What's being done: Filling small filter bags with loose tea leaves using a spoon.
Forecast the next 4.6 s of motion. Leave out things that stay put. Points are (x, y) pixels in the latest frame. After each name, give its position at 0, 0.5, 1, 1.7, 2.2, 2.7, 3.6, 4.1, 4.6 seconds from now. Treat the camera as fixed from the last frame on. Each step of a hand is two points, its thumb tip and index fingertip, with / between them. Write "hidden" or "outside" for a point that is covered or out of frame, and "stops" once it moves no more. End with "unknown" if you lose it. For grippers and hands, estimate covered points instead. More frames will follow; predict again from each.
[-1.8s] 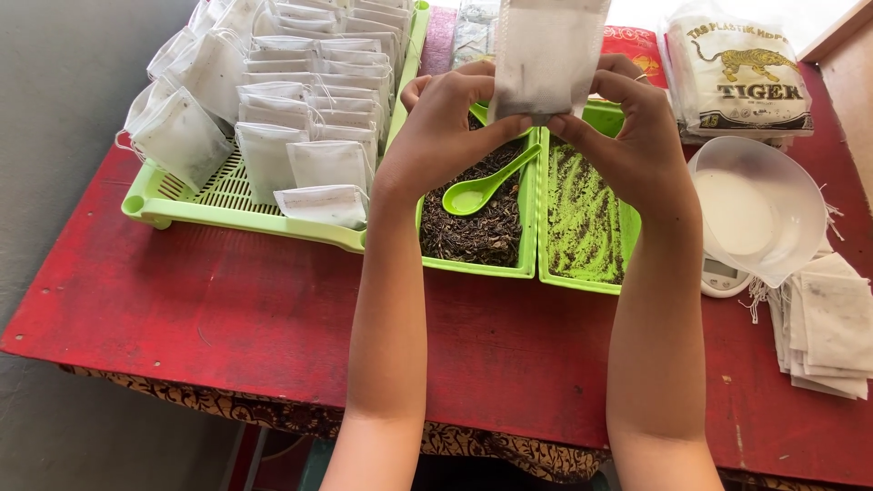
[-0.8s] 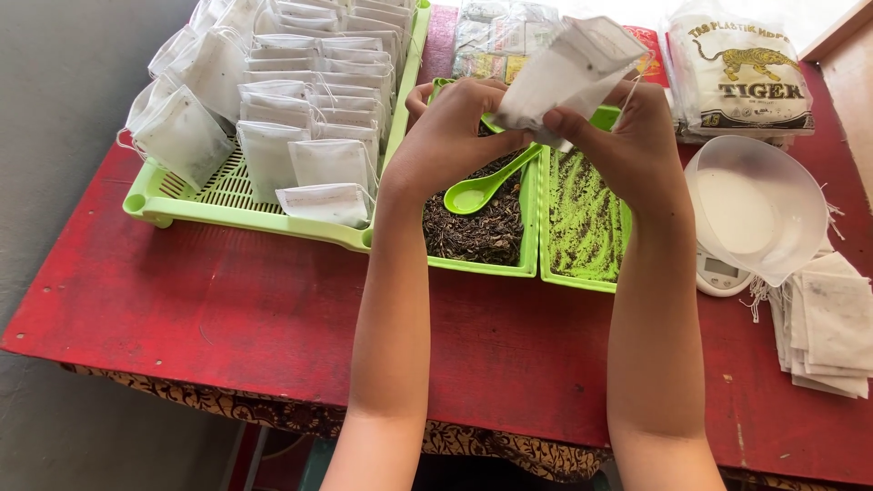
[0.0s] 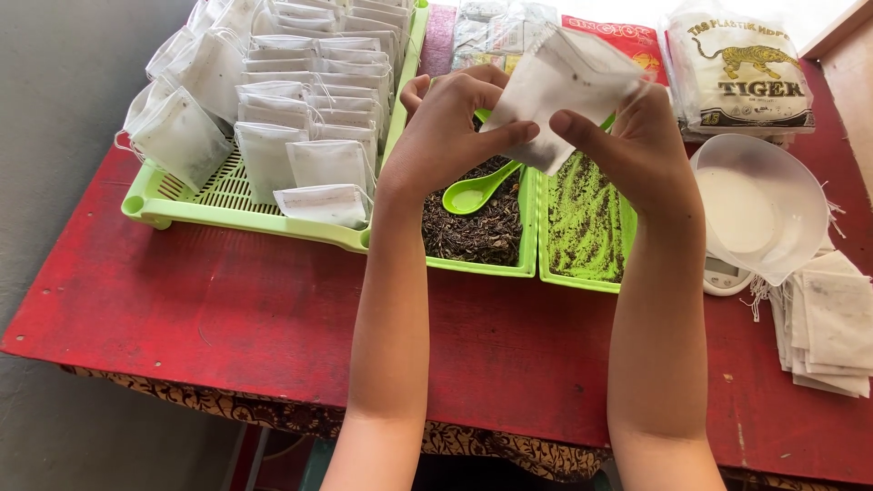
white filter bag: (562, 93) (541, 136) (559, 139) (530, 129) (533, 143) (530, 134) (480, 113) stops
green plastic spoon: (482, 188) (482, 188) (482, 188) (482, 188) (482, 188) (482, 188) (482, 188) (479, 192) (474, 158)
left hand: (543, 124)/(518, 140) (535, 103)/(523, 107) (557, 113)/(514, 81) (522, 103)/(516, 98) (532, 108)/(523, 112) (562, 134)/(532, 70) (439, 137)/(454, 138) (443, 136)/(456, 139) (446, 137)/(456, 137)
right hand: (544, 117)/(563, 128) (537, 129)/(540, 108) (542, 109)/(573, 112) (578, 102)/(553, 85) (551, 112)/(576, 108) (558, 107)/(567, 98) (530, 158)/(530, 154) (525, 181)/(548, 180) (509, 141)/(517, 135)

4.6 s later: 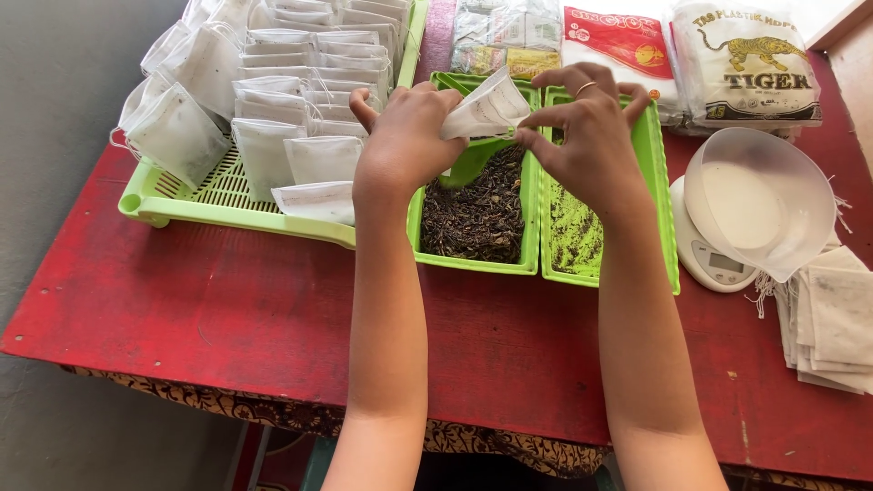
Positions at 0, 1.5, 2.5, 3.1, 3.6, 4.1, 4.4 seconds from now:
white filter bag: (483, 109) (449, 124) (481, 112) (472, 108) (505, 97) (529, 92) (537, 105)
green plastic spoon: (477, 157) (553, 126) (561, 45) (502, 155) (494, 181) stops
left hand: (448, 134)/(458, 134) (436, 150)/(450, 157) (487, 139)/(467, 143) (473, 138)/(462, 129) (499, 126)/(487, 116) (556, 170)/(510, 91) (527, 169)/(518, 133)
right hand: (513, 138)/(520, 132) (636, 85)/(636, 96) (658, 49)/(651, 43) (530, 128)/(538, 127) (519, 115)/(524, 102) (549, 89)/(555, 96) (576, 99)/(573, 96)

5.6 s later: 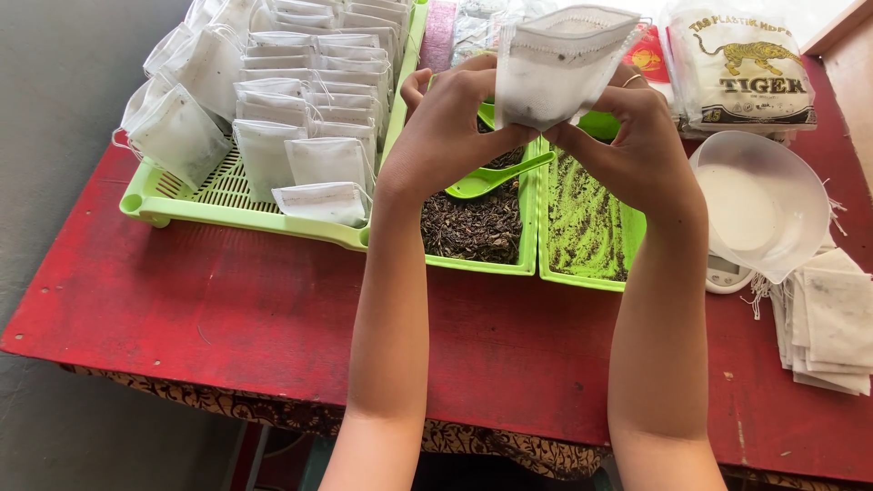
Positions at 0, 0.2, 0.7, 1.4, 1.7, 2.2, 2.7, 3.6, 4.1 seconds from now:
white filter bag: (559, 68) (552, 63) (569, 85) (558, 112) (573, 86) (562, 99) (558, 78) (559, 65) (541, 91)
left hand: (538, 131)/(531, 115) (535, 121)/(521, 123) (524, 147)/(526, 147) (545, 124)/(507, 134) (543, 160)/(516, 163) (556, 151)/(542, 146) (554, 121)/(543, 123) (557, 132)/(520, 145) (530, 103)/(513, 103)
right hand: (544, 125)/(543, 106) (546, 124)/(542, 105) (547, 137)/(544, 117) (556, 122)/(560, 107) (574, 94)/(575, 75) (556, 117)/(560, 103) (559, 111)/(561, 96) (560, 107)/(560, 91) (559, 111)/(561, 98)

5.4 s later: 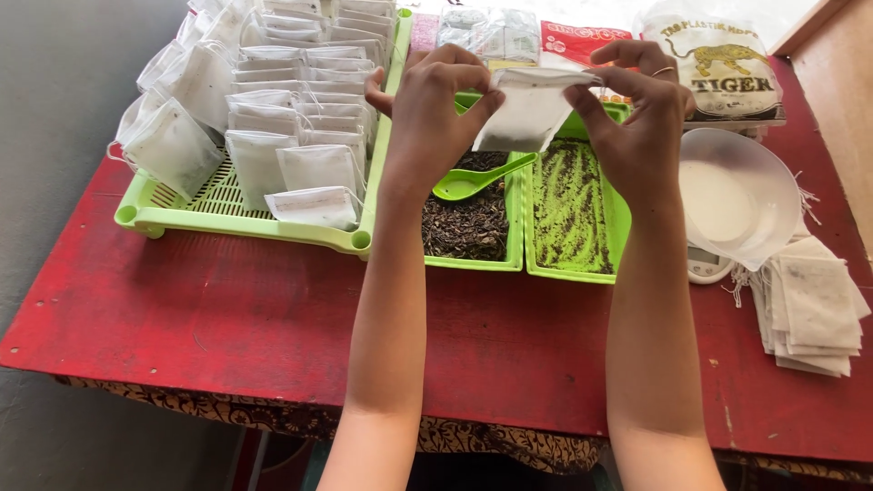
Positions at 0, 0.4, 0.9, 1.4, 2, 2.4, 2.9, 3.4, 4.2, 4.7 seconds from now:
white filter bag: (529, 112) (686, 143) (768, 173) (747, 159) (743, 152) (743, 152) (746, 153) (743, 131) (277, 83) (179, 153)
left hand: (505, 97)/(496, 102) (667, 133)/(659, 127) (735, 153)/(734, 167) (716, 139)/(705, 135) (693, 137)/(691, 137) (733, 151)/(705, 138) (727, 148)/(715, 133) (716, 112)/(705, 114) (233, 89)/(222, 90) (168, 175)/(158, 178)
right hand: (567, 88)/(575, 80) (730, 124)/(751, 112) (804, 169)/(815, 170) (804, 165)/(826, 137) (817, 195)/(816, 183) (781, 168)/(784, 163) (777, 158)/(780, 150) (782, 125)/(789, 129) (307, 44)/(311, 35) (197, 120)/(198, 117)

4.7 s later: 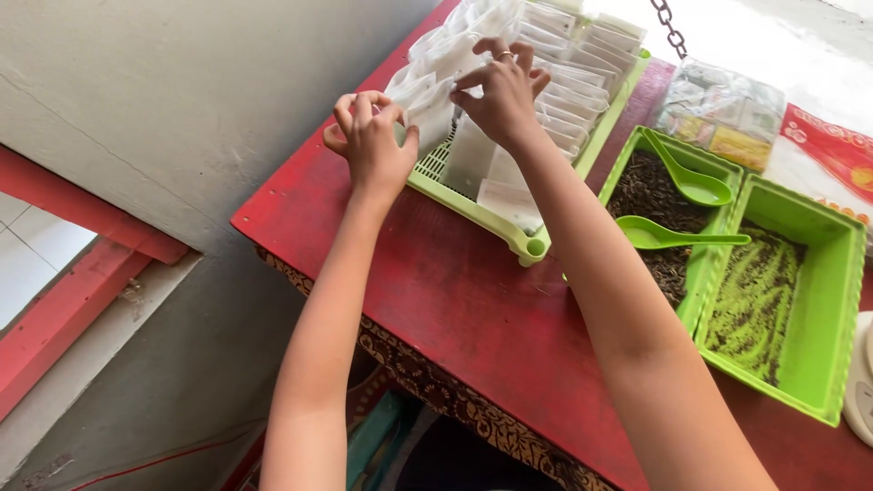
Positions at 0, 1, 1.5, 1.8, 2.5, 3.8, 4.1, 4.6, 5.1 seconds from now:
white filter bag: outside outside outside outside outside (836, 180) (792, 191) (815, 212) (804, 234)
left hand: (412, 130)/(406, 131) (556, 118)/(552, 105) outside outside outside (751, 173)/(755, 166) (741, 170)/(742, 154) (766, 192)/(753, 186) (774, 215)/(766, 200)
right hand: (450, 94)/(450, 92) (574, 97)/(570, 88) outside outside outside (808, 175)/(836, 149) (786, 172)/(795, 166) (811, 208)/(819, 190) (782, 212)/(802, 212)

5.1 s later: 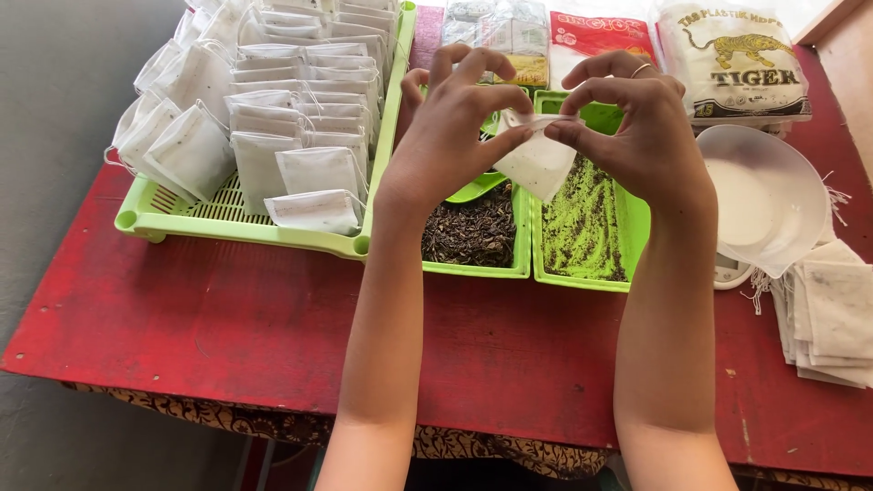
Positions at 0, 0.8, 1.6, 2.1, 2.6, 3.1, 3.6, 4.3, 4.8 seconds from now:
white filter bag: (536, 157) (535, 146) (522, 158) (524, 161) (534, 137) (539, 130) (525, 133) (467, 135) (462, 124)
left hand: (537, 137)/(527, 125) (522, 119)/(516, 113) (526, 132)/(515, 122) (520, 126)/(506, 121) (565, 187)/(543, 125) (531, 143)/(517, 120) (558, 191)/(531, 78) (432, 167)/(437, 161) (429, 150)/(438, 138)
right hand: (544, 130)/(560, 124) (574, 82)/(552, 95) (539, 128)/(567, 129) (539, 128)/(561, 126) (553, 110)/(570, 107) (571, 107)/(580, 92) (554, 112)/(566, 97) (523, 160)/(537, 158) (511, 191)/(545, 195)

